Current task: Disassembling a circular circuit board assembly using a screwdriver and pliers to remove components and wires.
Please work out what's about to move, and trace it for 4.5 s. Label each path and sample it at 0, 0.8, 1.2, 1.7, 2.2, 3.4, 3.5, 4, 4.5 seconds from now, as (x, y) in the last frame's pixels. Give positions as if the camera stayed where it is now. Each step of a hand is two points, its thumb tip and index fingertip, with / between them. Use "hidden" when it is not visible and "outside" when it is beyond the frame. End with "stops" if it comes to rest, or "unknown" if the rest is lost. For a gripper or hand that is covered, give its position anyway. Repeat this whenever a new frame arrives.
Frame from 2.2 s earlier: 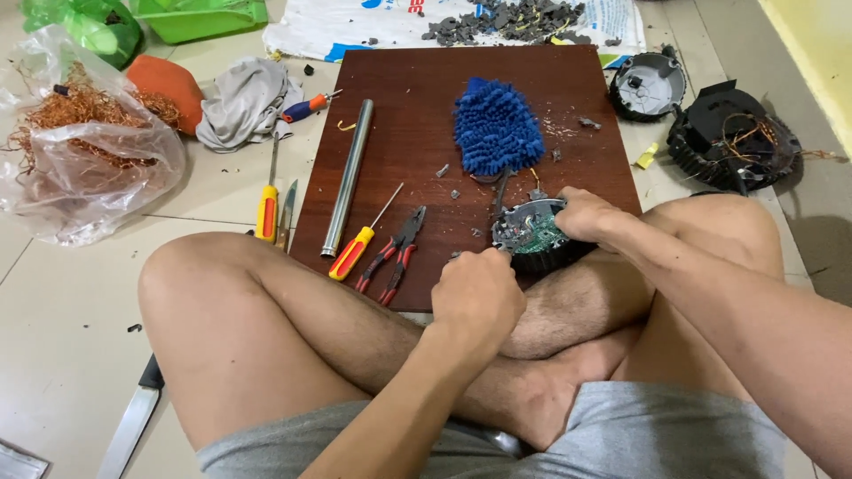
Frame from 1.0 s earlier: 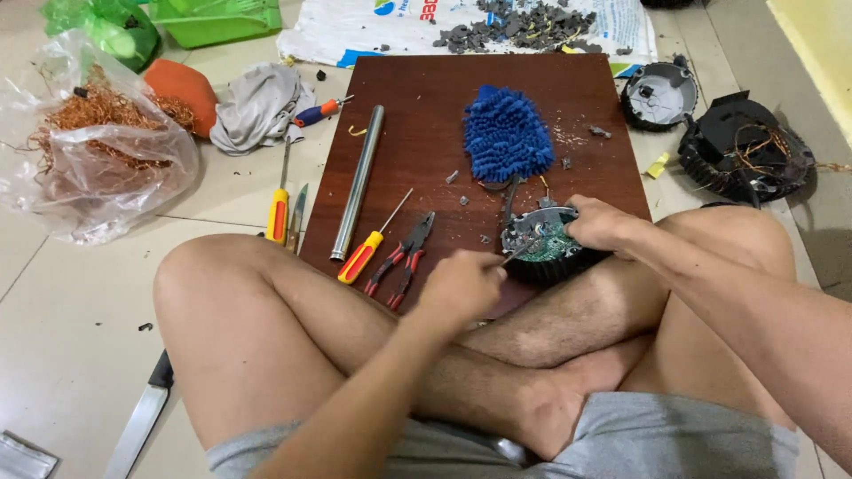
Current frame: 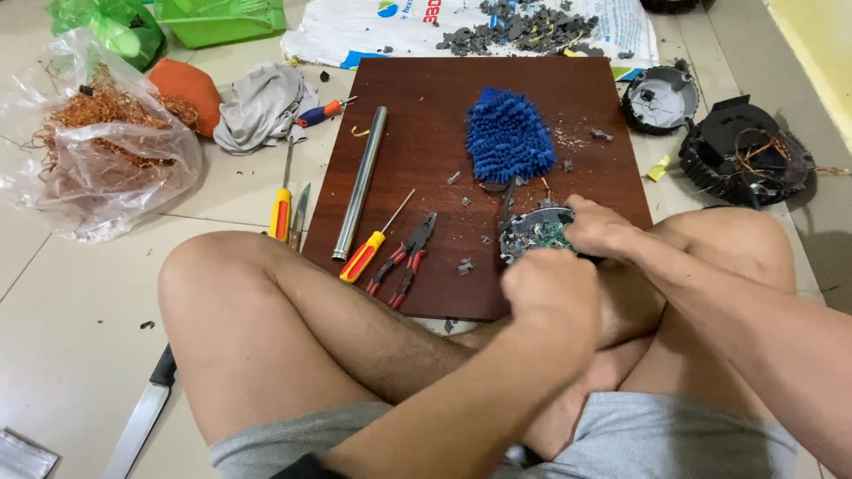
round black housing with green circuit board: (542, 237) (544, 243) (540, 241) (537, 238) (545, 234) (559, 227) (558, 227) (554, 229) (551, 231)
metal-shafted prying screwdriver: hidden hidden hidden hidden hidden (504, 245) (499, 251) (494, 239) (487, 248)
left hand: (563, 287)/(563, 289) (510, 298)/(510, 294) (489, 302)/(492, 302) (489, 262)/(487, 263) (506, 250)/(500, 263) (490, 269)/(497, 252) (491, 263)/(496, 253) (462, 263)/(484, 245) (480, 262)/(485, 250)
right hand: (570, 225)/(569, 210) (568, 226)/(571, 209) (567, 227)/(564, 208) (564, 222)/(556, 202) (568, 233)/(562, 217) (584, 214)/(586, 189) (580, 215)/(580, 191) (574, 217)/(572, 195) (572, 218)/(571, 195)

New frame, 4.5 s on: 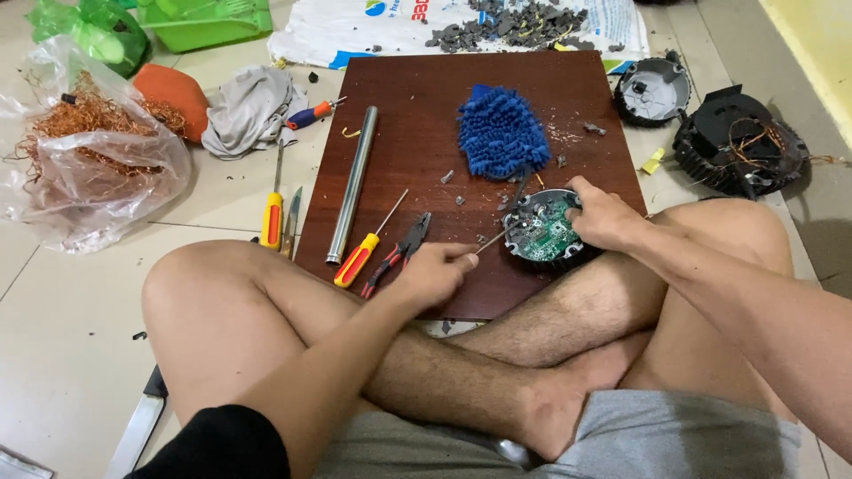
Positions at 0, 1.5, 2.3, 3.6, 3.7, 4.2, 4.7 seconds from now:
round black housing with green circuit board: (547, 229) (523, 239) (558, 235) (548, 231) (549, 228) (552, 230) (545, 229)
metal-shafted prying screwdriver: (482, 249) hidden (494, 265) (493, 261) (492, 267) (497, 268) (492, 262)
left hand: (475, 263)/(480, 250) (480, 231)/(476, 226) (478, 274)/(483, 270) (481, 264)/(480, 268) (488, 280)/(490, 279) (486, 281)/(487, 281) (483, 280)/(483, 284)
right hand: (568, 215)/(566, 191) (534, 223)/(523, 200) (578, 209)/(561, 203) (566, 207)/(554, 189) stops

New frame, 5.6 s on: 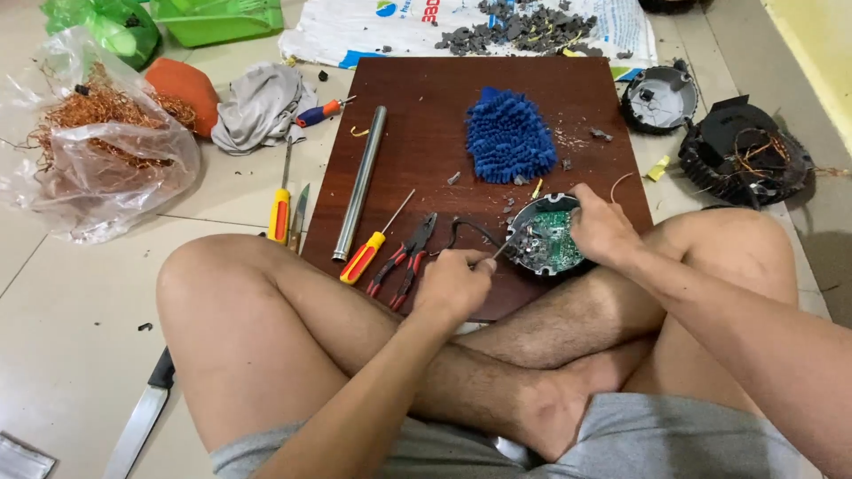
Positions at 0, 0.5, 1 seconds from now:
round black housing with green circuit board: (549, 236) (554, 223) (560, 196)
left hand: (488, 266)/(491, 264) (486, 266)/(488, 264) (474, 276)/(477, 269)
right hand: (570, 215)/(560, 199) (588, 203)/(582, 176) (573, 204)/(575, 166)

